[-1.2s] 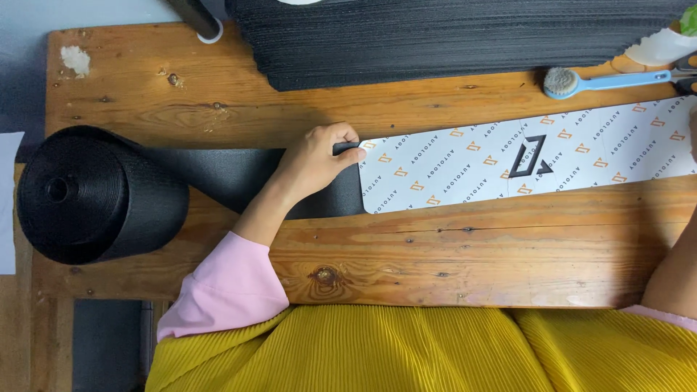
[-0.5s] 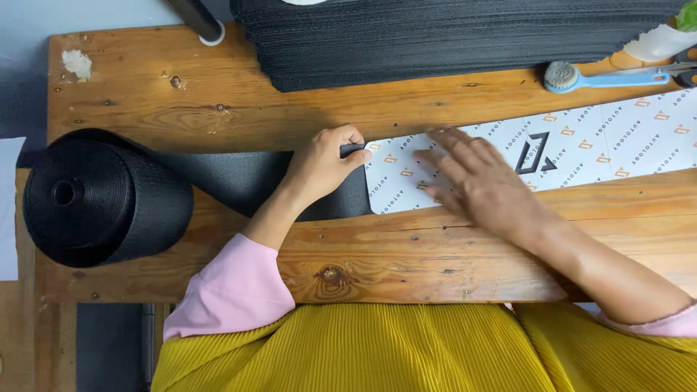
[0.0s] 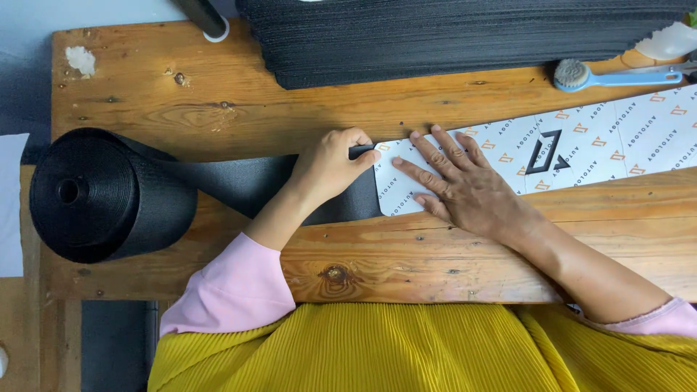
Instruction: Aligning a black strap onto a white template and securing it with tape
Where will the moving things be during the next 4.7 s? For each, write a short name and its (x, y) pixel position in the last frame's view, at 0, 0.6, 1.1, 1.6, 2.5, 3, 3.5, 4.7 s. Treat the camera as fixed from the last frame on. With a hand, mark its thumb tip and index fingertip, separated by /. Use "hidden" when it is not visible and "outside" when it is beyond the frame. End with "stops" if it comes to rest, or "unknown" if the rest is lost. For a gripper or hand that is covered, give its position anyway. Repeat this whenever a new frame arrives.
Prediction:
roll of clear tape: hidden hidden hidden hidden hidden hidden (676, 118) (663, 125)
left hand: (376, 156)/(367, 149) (376, 156)/(369, 149) (376, 158)/(371, 154) (375, 157)/(371, 154) (372, 159)/(370, 162) (374, 160)/(371, 163) (375, 160)/(370, 159) (378, 159)/(373, 157)

